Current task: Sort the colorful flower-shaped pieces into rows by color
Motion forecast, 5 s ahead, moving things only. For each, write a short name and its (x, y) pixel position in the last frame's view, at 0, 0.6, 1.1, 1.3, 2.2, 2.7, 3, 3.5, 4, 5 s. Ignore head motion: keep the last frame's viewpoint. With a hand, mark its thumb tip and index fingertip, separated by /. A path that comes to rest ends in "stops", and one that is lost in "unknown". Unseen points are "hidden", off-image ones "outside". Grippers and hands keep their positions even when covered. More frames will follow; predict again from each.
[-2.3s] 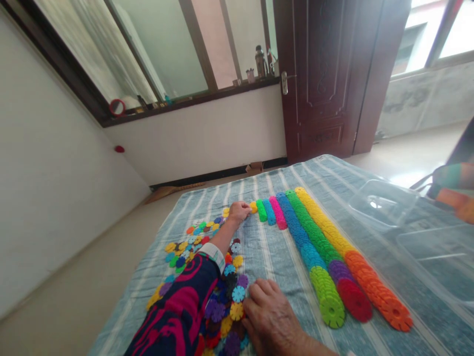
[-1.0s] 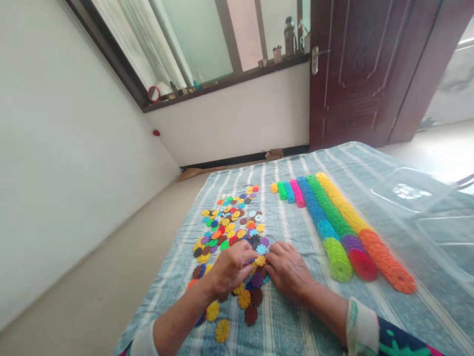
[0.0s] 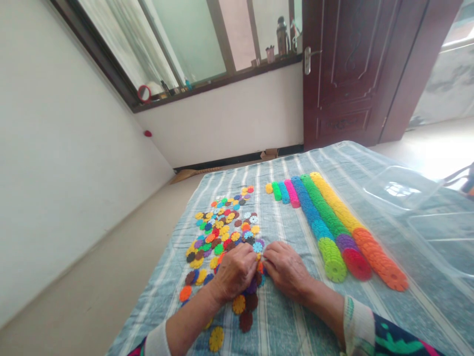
yellow flower-shaped piece: (258, 257) (256, 252) (251, 252) (252, 253) (252, 215) (264, 189) (266, 188) (267, 188) (267, 187) (269, 191)
left hand: (255, 258)/(254, 267) (255, 255)/(253, 265) (247, 251)/(248, 264) (248, 256)/(249, 266) (250, 218)/(252, 223) (263, 191)/(266, 192) (263, 190)/(266, 190) (265, 193)/(265, 191) (266, 192)/(266, 191) (243, 277)/(243, 280)

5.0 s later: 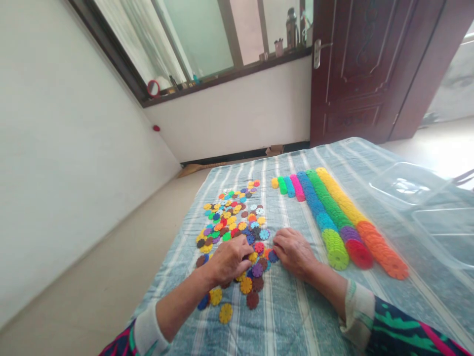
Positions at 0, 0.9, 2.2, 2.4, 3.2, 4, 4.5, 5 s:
yellow flower-shaped piece: (253, 257) (253, 255) (250, 254) (252, 255) (252, 253) (263, 207) (267, 189) (272, 182)
left hand: (249, 262)/(249, 265) (250, 258)/(249, 264) (250, 263)/(250, 259) (248, 262)/(250, 261) (247, 254)/(246, 263) (240, 249)/(243, 257) (264, 191)/(267, 191) (269, 184)/(271, 181)

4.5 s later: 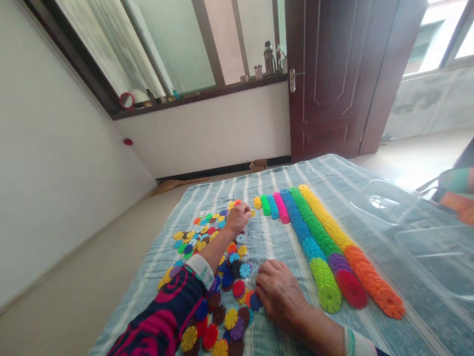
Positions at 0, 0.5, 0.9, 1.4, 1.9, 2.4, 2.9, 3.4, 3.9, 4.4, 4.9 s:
yellow flower-shaped piece: (251, 213) (257, 204) (257, 204) (257, 204) (258, 208) (258, 208) (258, 208) (258, 208) hidden hidden hidden
yellow flower-shaped piece: (231, 318) (231, 318) (231, 318) (231, 318) (231, 318) (231, 318) (236, 321) (233, 280) (253, 211) (257, 205) (256, 204)
left hand: (248, 214)/(251, 215) (254, 205)/(256, 202) (256, 209)/(255, 208) (256, 208)/(257, 207) (245, 221)/(246, 223) (223, 326)/(230, 328) (230, 326)/(232, 333) (228, 281)/(229, 292) (250, 215)/(253, 217) (254, 209)/(256, 211) (257, 209)/(255, 210)
right hand: (257, 287)/(259, 293) (256, 287)/(259, 293) (256, 287)/(259, 293) (256, 287)/(259, 292) (258, 286)/(261, 295) (262, 287)/(263, 295) (279, 310)/(265, 300) (278, 311)/(262, 301) (278, 312)/(263, 300) (273, 311)/(264, 300) (273, 309)/(264, 301)

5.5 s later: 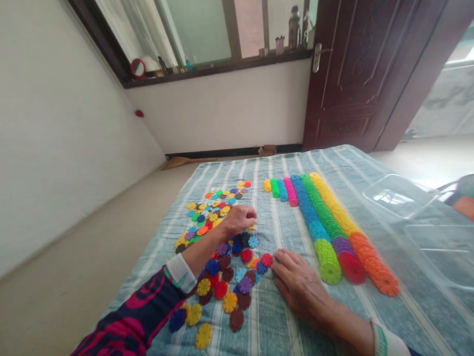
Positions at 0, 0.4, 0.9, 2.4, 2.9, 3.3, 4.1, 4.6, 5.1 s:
yellow flower-shaped piece: hidden hidden (247, 261) hidden (265, 187) (265, 187) (268, 191) stops
left hand: (255, 221)/(255, 224) (246, 267)/(252, 269) (246, 266)/(248, 265) (248, 218)/(248, 227) (262, 187)/(264, 192) (261, 188)/(262, 190) (256, 195)/(257, 195) (208, 281)/(208, 286) (200, 296)/(197, 295)

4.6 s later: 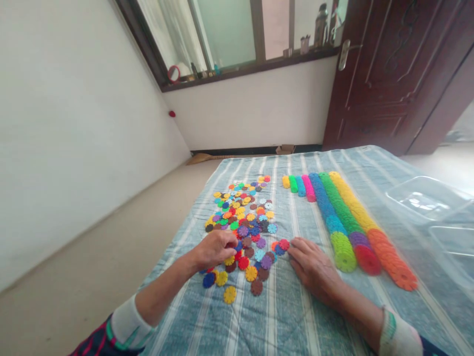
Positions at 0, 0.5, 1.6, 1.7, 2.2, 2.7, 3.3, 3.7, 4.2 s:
yellow flower-shaped piece: (229, 259) (228, 259) (290, 187) (290, 187) (292, 187) stops
left hand: (232, 252)/(232, 256) (225, 263)/(223, 261) (286, 188)/(289, 187) (286, 187)/(289, 187) (289, 188)/(288, 186) (289, 188)/(288, 186) (252, 243)/(252, 246) (229, 290)/(228, 285) (225, 299)/(225, 297)

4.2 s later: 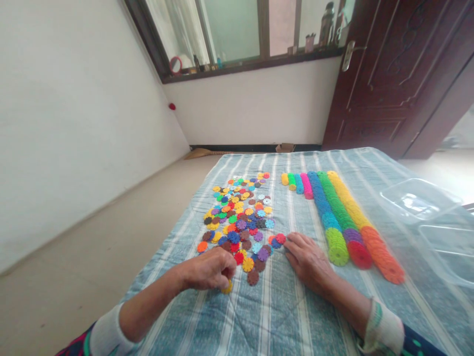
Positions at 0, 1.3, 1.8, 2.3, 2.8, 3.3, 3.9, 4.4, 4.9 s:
yellow flower-shaped piece: (227, 287) (288, 184) (290, 185) (292, 187) (292, 187) (292, 187) (292, 187) (292, 187) hidden
yellow flower-shaped piece: (247, 264) (247, 264) (247, 264) (247, 264) (247, 264) (247, 265) (262, 231) (288, 187) (290, 187)
left hand: (222, 287)/(222, 285) (285, 185)/(287, 186) (286, 186)/(287, 187) (271, 203)/(274, 204) (239, 255)/(241, 259) (244, 270)/(246, 270) (257, 231)/(259, 235) (284, 188)/(287, 189) (287, 190)/(286, 188)

